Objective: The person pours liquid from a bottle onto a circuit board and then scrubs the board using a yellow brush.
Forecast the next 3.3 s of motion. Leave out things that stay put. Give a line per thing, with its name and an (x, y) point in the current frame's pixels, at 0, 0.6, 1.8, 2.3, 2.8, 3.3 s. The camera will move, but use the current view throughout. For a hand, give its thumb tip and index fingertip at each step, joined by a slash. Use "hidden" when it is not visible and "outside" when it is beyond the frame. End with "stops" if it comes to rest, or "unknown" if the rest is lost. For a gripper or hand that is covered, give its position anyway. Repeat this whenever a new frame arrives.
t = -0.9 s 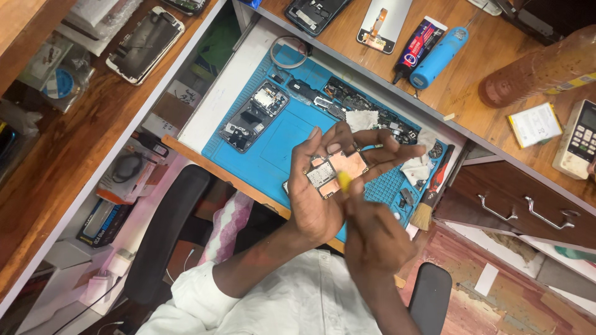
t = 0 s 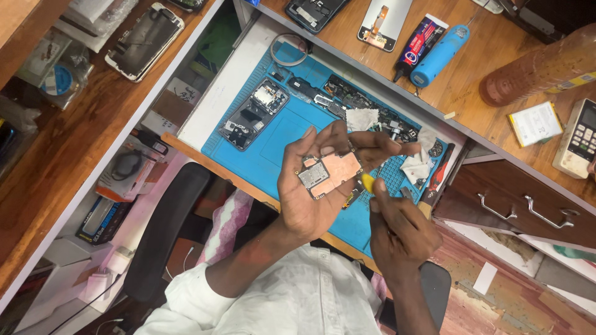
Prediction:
small copper-shielded circuit board: (331, 172) (331, 172) (343, 182) (342, 183) (339, 185) (353, 184)
yellow brush with pink handle: (370, 185) (376, 193) (340, 186) (343, 178) (347, 181) (417, 168)
left hand: (305, 122)/(336, 164) (297, 117)/(345, 168) (313, 131)/(407, 148) (286, 138)/(402, 161) (282, 136)/(399, 165) (314, 140)/(398, 150)
right hand: (376, 199)/(381, 182) (375, 212)/(382, 190) (357, 215)/(357, 189) (352, 211)/(352, 181) (359, 206)/(359, 177) (383, 182)/(420, 148)

